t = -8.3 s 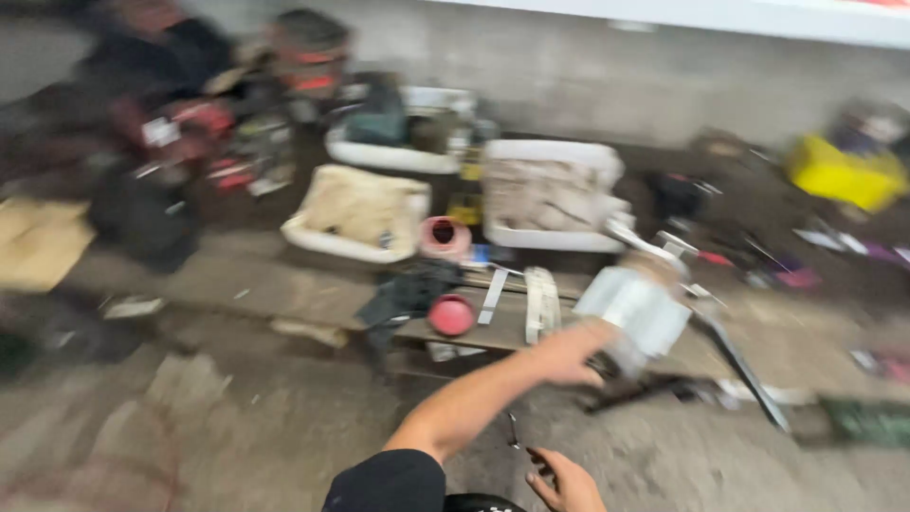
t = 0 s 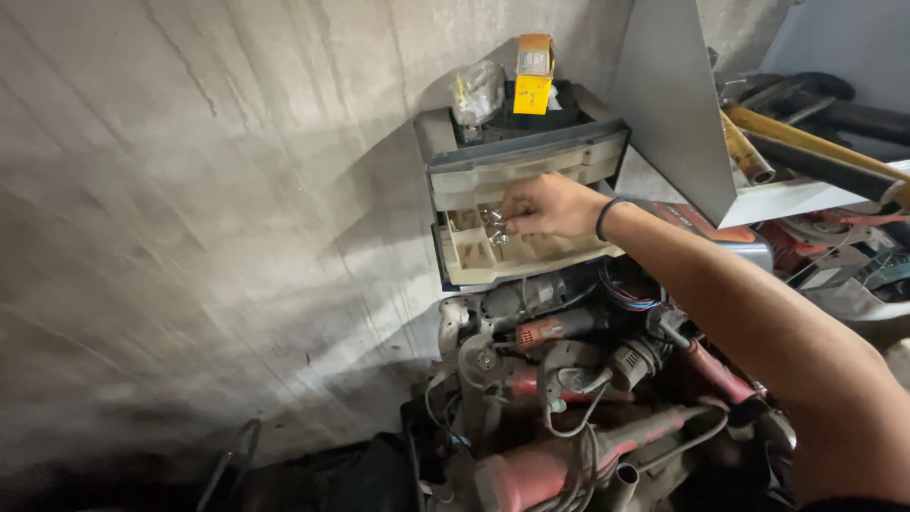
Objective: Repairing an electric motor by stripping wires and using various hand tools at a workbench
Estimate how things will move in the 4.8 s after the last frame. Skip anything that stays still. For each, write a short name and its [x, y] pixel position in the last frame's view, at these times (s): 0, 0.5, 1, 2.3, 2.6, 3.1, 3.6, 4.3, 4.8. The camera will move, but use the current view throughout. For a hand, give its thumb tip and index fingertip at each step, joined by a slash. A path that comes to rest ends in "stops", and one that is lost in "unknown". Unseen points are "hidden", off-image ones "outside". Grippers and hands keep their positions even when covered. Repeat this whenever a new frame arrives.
small silver blind rivet: hidden [525, 170] hidden outside hidden hidden hidden hidden hidden
right hand: [509, 227]/[507, 216] [512, 189]/[507, 181] [510, 231]/[518, 223] outside outside outside outside outside outside

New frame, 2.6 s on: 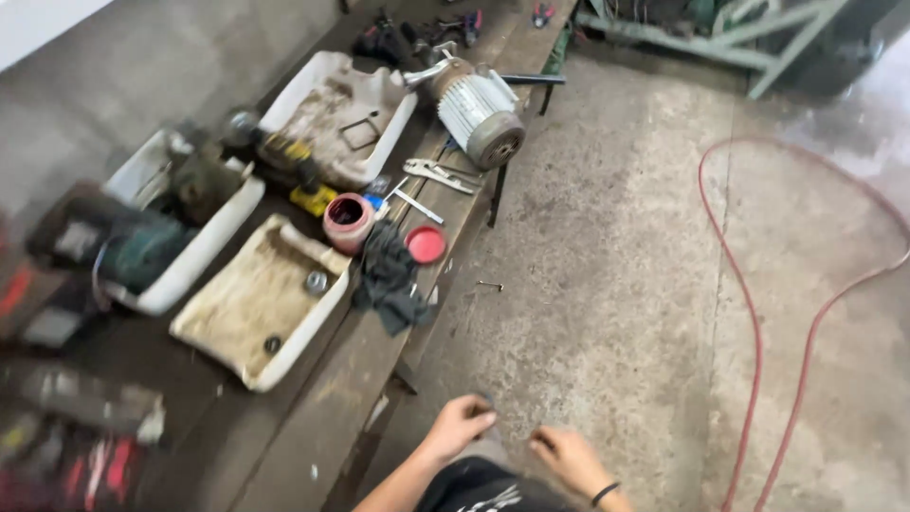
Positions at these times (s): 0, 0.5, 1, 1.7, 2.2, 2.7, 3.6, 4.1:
small silver blind rivet: hidden hidden hidden hidden hidden [537, 73] [496, 102] [494, 102]
left hand: [494, 419]/[491, 418] [577, 218]/[579, 216] [578, 133]/[574, 138] unknown
right hand: [531, 446]/[533, 448] [630, 280]/[631, 281] [594, 127]/[590, 126] [507, 79]/[505, 81] [544, 29]/[536, 33] [539, 83]/[534, 85] [503, 113]/[508, 107] [503, 110]/[508, 103]

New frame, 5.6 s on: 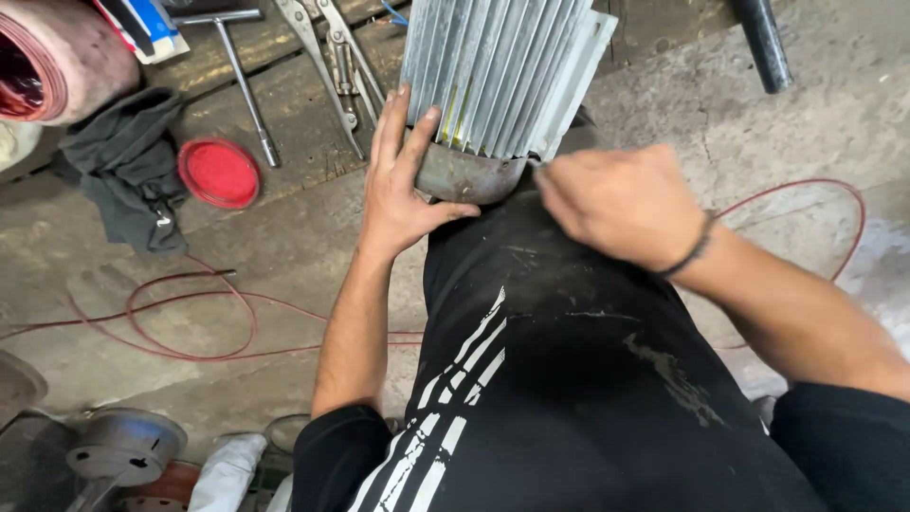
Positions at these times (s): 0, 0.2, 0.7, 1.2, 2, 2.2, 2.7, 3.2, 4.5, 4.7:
finned silver electric motor: [491, 74] [495, 71] [480, 55] [474, 49] [494, 45] [493, 47] [517, 39] [520, 45] [484, 25] [479, 24]
small silver blind rivet: [535, 164] [563, 101] outside outside stops
small silver blind rivet: hidden hidden hidden hidden [634, 104] [508, 167] [502, 159] [510, 168] hidden hidden
left hand: [482, 209]/[433, 107] [480, 210]/[433, 110] [483, 203]/[418, 116] [494, 188]/[418, 153] [494, 191]/[421, 148] [491, 190]/[423, 146] [505, 182]/[435, 125] [483, 186]/[430, 134] [464, 101]/[410, 40] [459, 94]/[402, 47]
right hand: [541, 170]/[579, 196] [641, 96]/[661, 134] outside unknown

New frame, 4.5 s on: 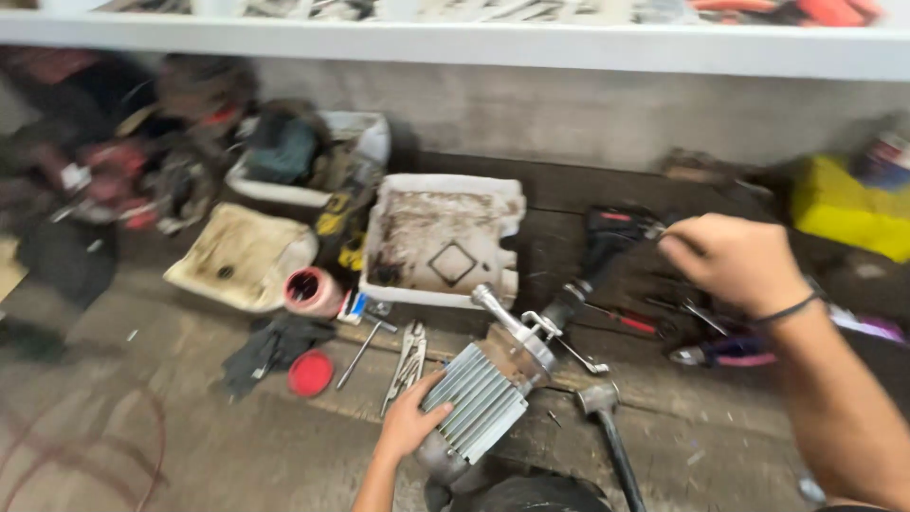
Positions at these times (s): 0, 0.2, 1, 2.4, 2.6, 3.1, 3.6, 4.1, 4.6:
finned silver electric motor: [481, 395] [479, 396] [498, 391] hidden hidden hidden [493, 372] [474, 388] [472, 409]
right hand: [669, 243]/[671, 235] [705, 89]/[724, 47] [702, 88]/[755, 14] [805, 9]/outside [768, 5]/outside [650, 33]/outside outside outside outside

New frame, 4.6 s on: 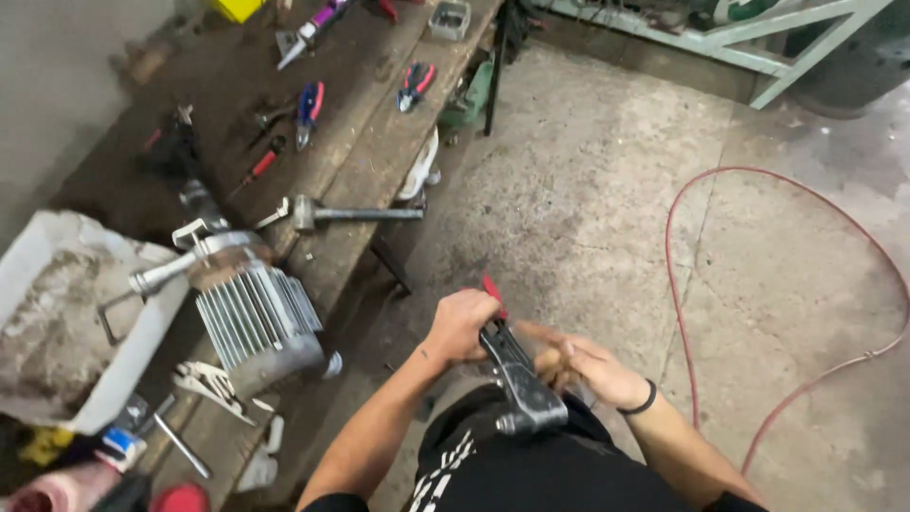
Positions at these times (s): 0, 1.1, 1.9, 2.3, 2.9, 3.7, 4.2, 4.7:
red-handled hand rivet gun: [512, 367] [778, 382] outside outside [635, 452] [690, 489] [680, 451] [674, 489]
left hand: [500, 331]/[495, 320] [695, 363]/[709, 379] outside outside [639, 508]/outside [687, 505]/[706, 509] outside outside/[682, 500]
right hand: [557, 340]/[522, 327] outside outside outside outside/[713, 508] outside outside outside

